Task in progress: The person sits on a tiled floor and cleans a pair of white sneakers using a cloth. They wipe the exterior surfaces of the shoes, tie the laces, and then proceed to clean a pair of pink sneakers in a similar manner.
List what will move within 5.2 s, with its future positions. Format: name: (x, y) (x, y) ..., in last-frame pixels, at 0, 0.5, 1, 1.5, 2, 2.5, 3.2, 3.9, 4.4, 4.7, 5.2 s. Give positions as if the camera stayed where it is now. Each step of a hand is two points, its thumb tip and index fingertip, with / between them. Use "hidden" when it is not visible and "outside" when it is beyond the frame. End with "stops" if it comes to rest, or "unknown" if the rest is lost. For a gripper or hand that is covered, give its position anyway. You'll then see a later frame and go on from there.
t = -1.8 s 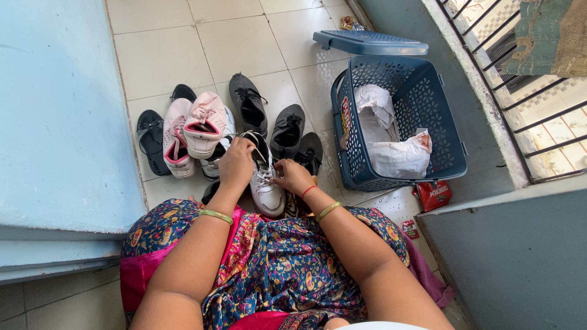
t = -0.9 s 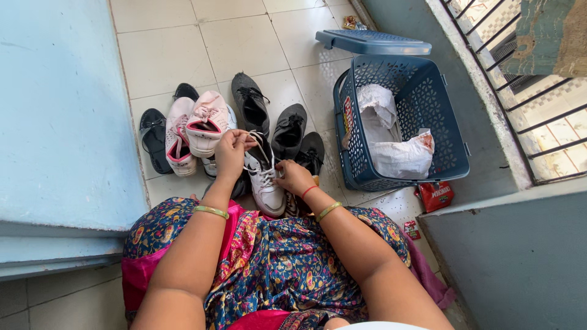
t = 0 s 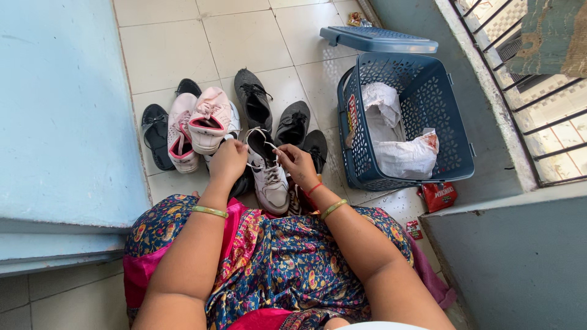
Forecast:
left hand: (246, 146)/(239, 145) (257, 158)/(259, 145) (257, 161)/(258, 157) (262, 162)/(265, 158) (264, 164)/(266, 159) (266, 170)/(259, 168) (265, 169)/(258, 167) (238, 150)/(232, 153) (255, 157)/(246, 150) (242, 136)/(248, 132) (281, 161)/(287, 151)
right hand: (278, 151)/(275, 152) (275, 160)/(276, 158) (274, 159)/(272, 158) (275, 160)/(275, 161) (272, 163)/(272, 164) (273, 164)/(268, 162) (275, 162)/(270, 160) (271, 173)/(273, 150) (275, 171)/(276, 149) (276, 171)/(276, 149) (278, 164)/(284, 151)

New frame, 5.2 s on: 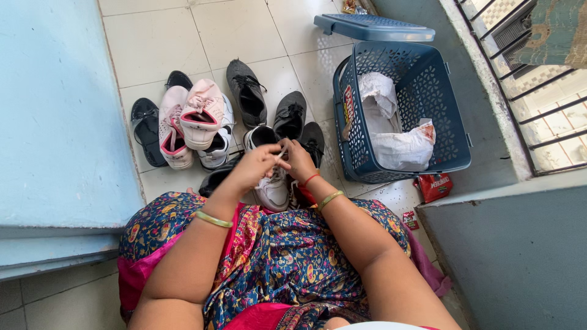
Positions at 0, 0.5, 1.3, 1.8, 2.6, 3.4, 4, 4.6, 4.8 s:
left hand: (278, 156)/(283, 146) (275, 157)/(274, 156) (269, 161)/(270, 159) (270, 153)/(275, 144) (274, 157)/(272, 157) (269, 156)/(268, 156) (269, 155)/(270, 155) (271, 151)/(267, 146) (272, 151)/(268, 146)

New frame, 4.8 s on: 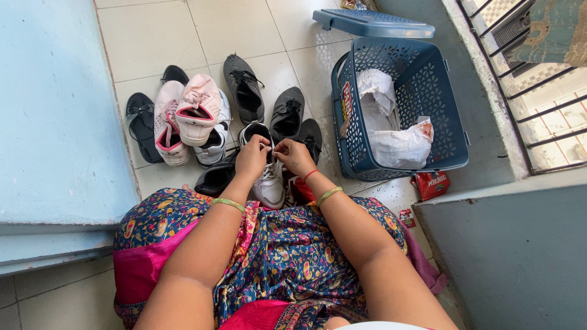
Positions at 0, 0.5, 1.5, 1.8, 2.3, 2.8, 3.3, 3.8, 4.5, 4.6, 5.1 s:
white sneaker with black accents: (267, 169) (265, 167) (266, 166) (265, 163) (262, 162) (265, 167) (265, 160) (236, 159) (250, 193) (253, 190) (243, 179)
maroon and red patterned cloth: (298, 192) (298, 192) (298, 192) (298, 192) (298, 192) (299, 194) (302, 190) (333, 209) (247, 177) (251, 167) (246, 188)
left hand: (269, 148)/(265, 143) (250, 145)/(257, 140) (260, 136)/(266, 138) (243, 134)/(249, 133) (228, 135)/(231, 132) (283, 154)/(271, 137) (254, 142)/(248, 145) (200, 128)/(214, 133) (228, 140)/(258, 146) (238, 141)/(261, 145) (209, 136)/(231, 141)
right hand: (274, 154)/(277, 151) (285, 152)/(288, 149) (280, 152)/(285, 143) (287, 152)/(286, 154) (289, 151)/(287, 155) (294, 185)/(307, 175) (303, 153)/(303, 150) (378, 147)/(348, 123) (250, 183)/(242, 168) (266, 167)/(257, 148) (250, 185)/(242, 167)

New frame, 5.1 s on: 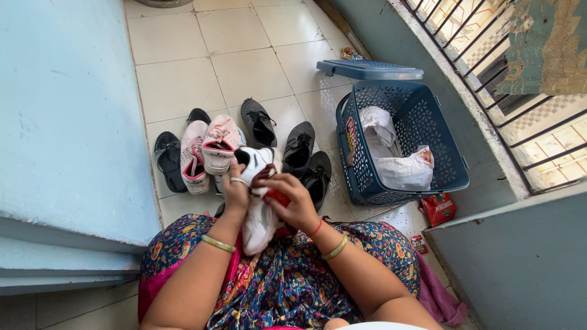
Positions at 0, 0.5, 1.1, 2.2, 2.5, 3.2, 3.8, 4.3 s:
white sneaker with black accents: (259, 200) (262, 198) (250, 185) (263, 197) (271, 198) (277, 173) (273, 170) (264, 180)
maroon and red patterned cloth: (273, 189) (289, 191) (255, 211) (287, 191) (306, 182) (308, 178) (324, 170) (297, 193)
left hand: (230, 161)/(248, 166) (243, 162)/(256, 167) (219, 153)/(237, 160) (237, 159)/(252, 167) (250, 162)/(264, 171) (254, 167)/(271, 169) (262, 187)/(261, 193) (261, 187)/(261, 184)
right hand: (268, 200)/(262, 183) (285, 185)/(279, 170) (259, 228)/(246, 218) (280, 185)/(278, 173) (314, 158)/(300, 158) (280, 202)/(298, 158) (341, 150)/(346, 137) (266, 204)/(259, 182)

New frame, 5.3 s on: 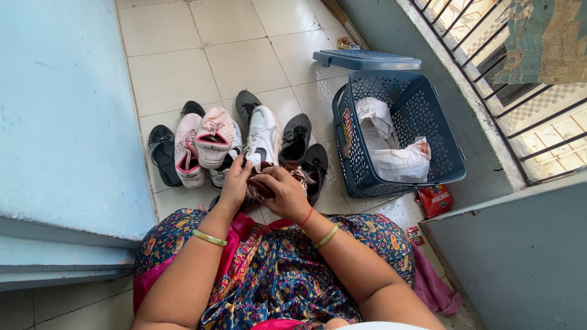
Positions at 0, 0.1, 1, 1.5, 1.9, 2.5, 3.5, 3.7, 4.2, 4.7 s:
white sneaker with black accents: (261, 149) (274, 151) (288, 153) (285, 157) (273, 154) (276, 160) (264, 167) (259, 168) (263, 163) (253, 140)
maroon and red patterned cloth: (273, 183) (271, 191) (310, 173) (307, 173) (313, 168) (269, 182) (307, 175) (291, 176) (297, 177) (264, 175)
left hand: (251, 161)/(256, 160) (261, 166)/(265, 162) (256, 162)/(269, 158) (255, 158)/(266, 156) (257, 162)/(264, 155) (251, 160)/(272, 160) (282, 183)/(280, 189) (281, 183)/(280, 183) (271, 171)/(273, 165) (234, 153)/(247, 147)
right hand: (264, 193)/(256, 176) (274, 181)/(268, 166) (313, 150)/(322, 137) (311, 149)/(318, 139) (334, 150)/(338, 130) (272, 182)/(261, 165) (319, 148)/(318, 129) (294, 161)/(291, 141) (309, 147)/(306, 129) (262, 184)/(257, 167)

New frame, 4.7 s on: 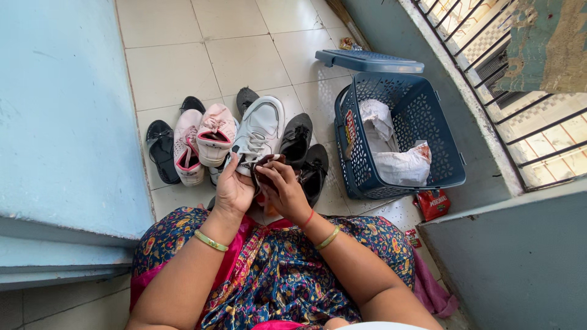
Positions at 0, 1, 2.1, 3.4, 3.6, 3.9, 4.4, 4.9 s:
white sneaker with black accents: (255, 140) (268, 161) (258, 169) (259, 165) (271, 163) (276, 155) stops
maroon and red patterned cloth: (266, 176) (287, 188) (299, 183) (295, 185) (307, 176) (278, 188) (308, 176) (274, 190)
left hand: (235, 153)/(248, 147) (246, 159)/(268, 154) (276, 183)/(276, 177) (276, 185)/(281, 175) (277, 179)/(276, 165) (260, 167)/(269, 161) (229, 157)/(261, 152) (228, 159)/(263, 156)
right hand: (263, 186)/(259, 168) (287, 164)/(283, 149) (309, 151)/(309, 137) (309, 153)/(306, 137) (322, 144)/(324, 130) (277, 174)/(271, 161) (321, 148)/(321, 134) (271, 183)/(262, 171)

